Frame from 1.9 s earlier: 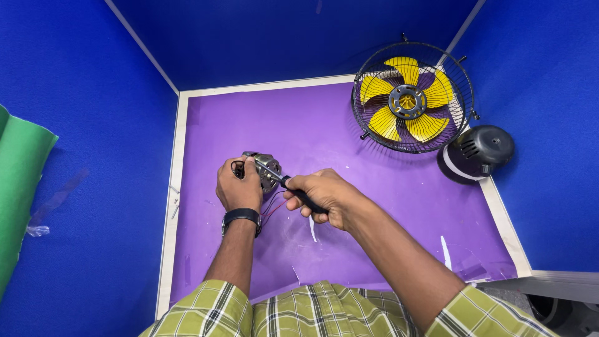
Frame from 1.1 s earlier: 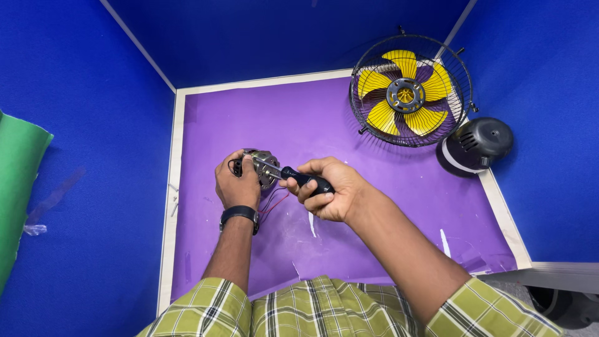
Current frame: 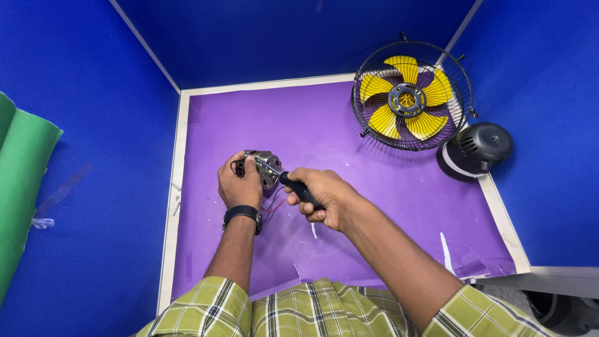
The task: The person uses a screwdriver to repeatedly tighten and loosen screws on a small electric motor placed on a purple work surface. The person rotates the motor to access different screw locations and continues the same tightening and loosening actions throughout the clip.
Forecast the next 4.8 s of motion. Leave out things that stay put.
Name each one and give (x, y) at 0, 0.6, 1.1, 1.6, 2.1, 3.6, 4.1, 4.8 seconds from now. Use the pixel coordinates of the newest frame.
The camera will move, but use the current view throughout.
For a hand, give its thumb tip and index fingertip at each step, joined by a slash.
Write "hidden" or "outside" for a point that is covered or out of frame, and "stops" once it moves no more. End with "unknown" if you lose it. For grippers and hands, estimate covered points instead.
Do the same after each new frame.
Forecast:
right hand: (293, 176)/(292, 189) (302, 162)/(289, 178) (291, 183)/(289, 186) (307, 163)/(301, 176) (299, 179)/(299, 181) (290, 190)/(283, 161) (292, 196)/(279, 177) (293, 195)/(288, 172)

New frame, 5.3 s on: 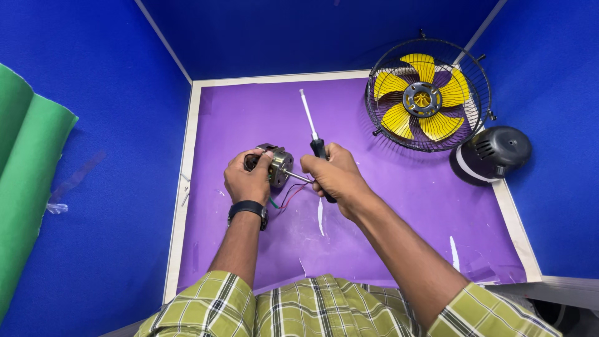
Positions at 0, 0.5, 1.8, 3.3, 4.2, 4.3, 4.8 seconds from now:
small metal electric motor with wires: (272, 166) (266, 169) (266, 167) (260, 170) (257, 170) (258, 171) (262, 173)
black-handled screwdriver: (318, 147) (286, 158) (275, 149) (287, 181) (304, 206) (304, 206) (322, 206)
left hand: (269, 153)/(263, 154) (265, 158)/(259, 157) (266, 155)/(264, 156) (249, 160)/(248, 161) (242, 165)/(243, 165) (244, 166)/(244, 167) (245, 169)/(247, 168)
right hand: (304, 162)/(312, 163) (283, 171)/(284, 174) (272, 159)/(271, 162) (278, 193)/(281, 158) (297, 216)/(287, 187) (295, 216)/(288, 185) (305, 204)/(315, 199)

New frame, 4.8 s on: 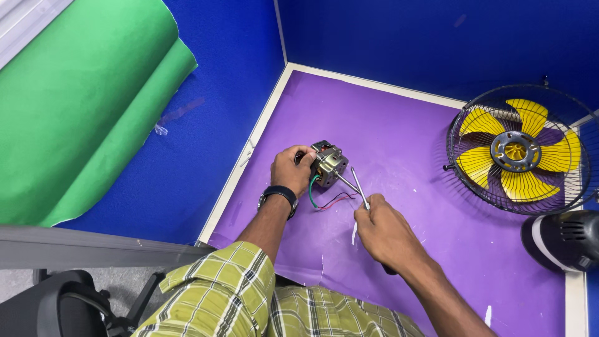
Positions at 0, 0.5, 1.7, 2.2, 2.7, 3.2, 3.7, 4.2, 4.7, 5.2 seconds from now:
black-handled screwdriver: (372, 215) (355, 205) (347, 197) (350, 197) (352, 202) (353, 200) (355, 202) (358, 202) (356, 209) (348, 211)
left hand: (312, 153)/(313, 154) (311, 155)/(310, 155) (317, 149)/(317, 149) (320, 149)/(320, 149) (321, 150)/(321, 150) (322, 150)/(322, 150) (337, 159)/(323, 152) (334, 157)/(321, 152) (331, 154)/(324, 150) (332, 155)/(326, 152)
right hand: (357, 206)/(366, 206) (332, 184)/(330, 161) (338, 186)/(338, 165) (338, 185)/(338, 163) (338, 189)/(338, 165) (347, 181)/(357, 187) (344, 190)/(345, 197) (346, 212)/(356, 220) (372, 226)/(363, 240) (353, 252)/(356, 242)

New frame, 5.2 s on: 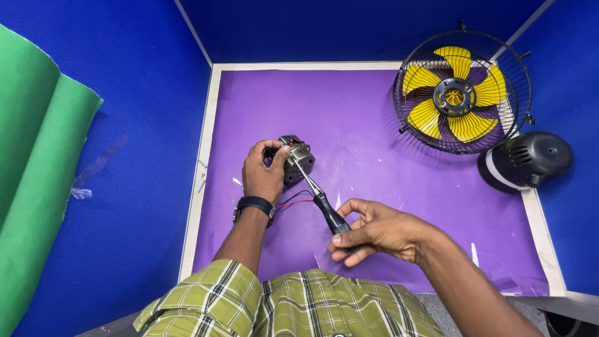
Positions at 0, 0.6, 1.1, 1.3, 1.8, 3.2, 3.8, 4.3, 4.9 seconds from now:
black-handled screwdriver: (321, 199) (321, 200) (325, 193) (324, 194) (325, 192) (324, 196) (321, 193) (321, 194) (336, 174)
right hand: (338, 239)/(338, 226) (338, 246)/(336, 236) (342, 198)/(334, 219) (326, 211)/(334, 216) (334, 203)/(336, 208) (307, 191)/(312, 195) (311, 185)/(321, 192) (313, 184)/(307, 189) (323, 176)/(327, 182)

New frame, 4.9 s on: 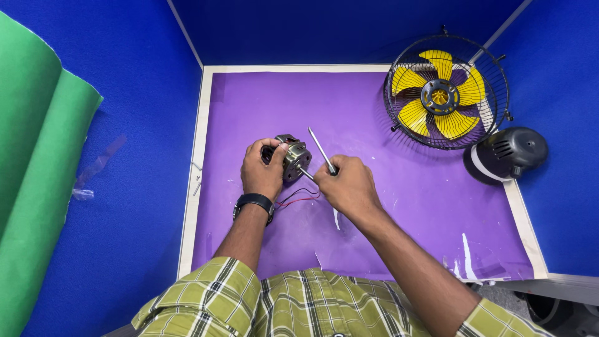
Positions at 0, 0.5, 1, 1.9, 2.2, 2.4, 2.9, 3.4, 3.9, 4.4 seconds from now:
black-handled screwdriver: (333, 172) (301, 159) (296, 156) (326, 198) (331, 192) (333, 191) (323, 192) (326, 194) (330, 186) (325, 178)
right hand: (321, 175)/(324, 180) (288, 155)/(292, 157) (283, 155)/(292, 161) (309, 196)/(312, 200) (314, 193)/(316, 186) (317, 193)/(319, 183) (328, 196)/(321, 204) (346, 211)/(339, 219) (358, 229)/(355, 210) (340, 166)/(344, 200)

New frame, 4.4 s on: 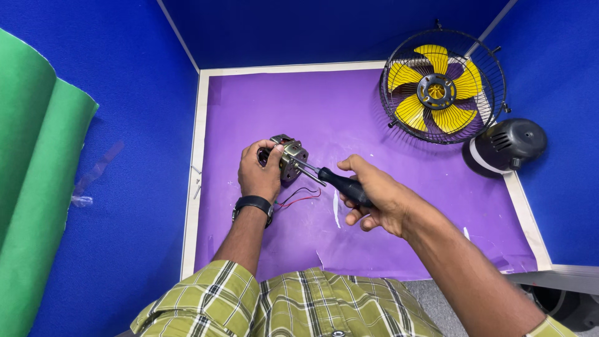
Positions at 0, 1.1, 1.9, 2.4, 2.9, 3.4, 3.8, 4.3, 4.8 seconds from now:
black-handled screwdriver: (327, 175) (318, 183) (320, 179) (323, 186) (325, 184) (320, 179) (323, 187) (321, 189) (322, 181)
right hand: (340, 162)/(346, 196) (323, 176)/(315, 188) (323, 173)/(320, 184) (322, 175)/(321, 197) (316, 194)/(336, 192) (323, 170)/(313, 186) (314, 192)/(327, 213) (324, 181)/(313, 197) (327, 178)/(323, 189)

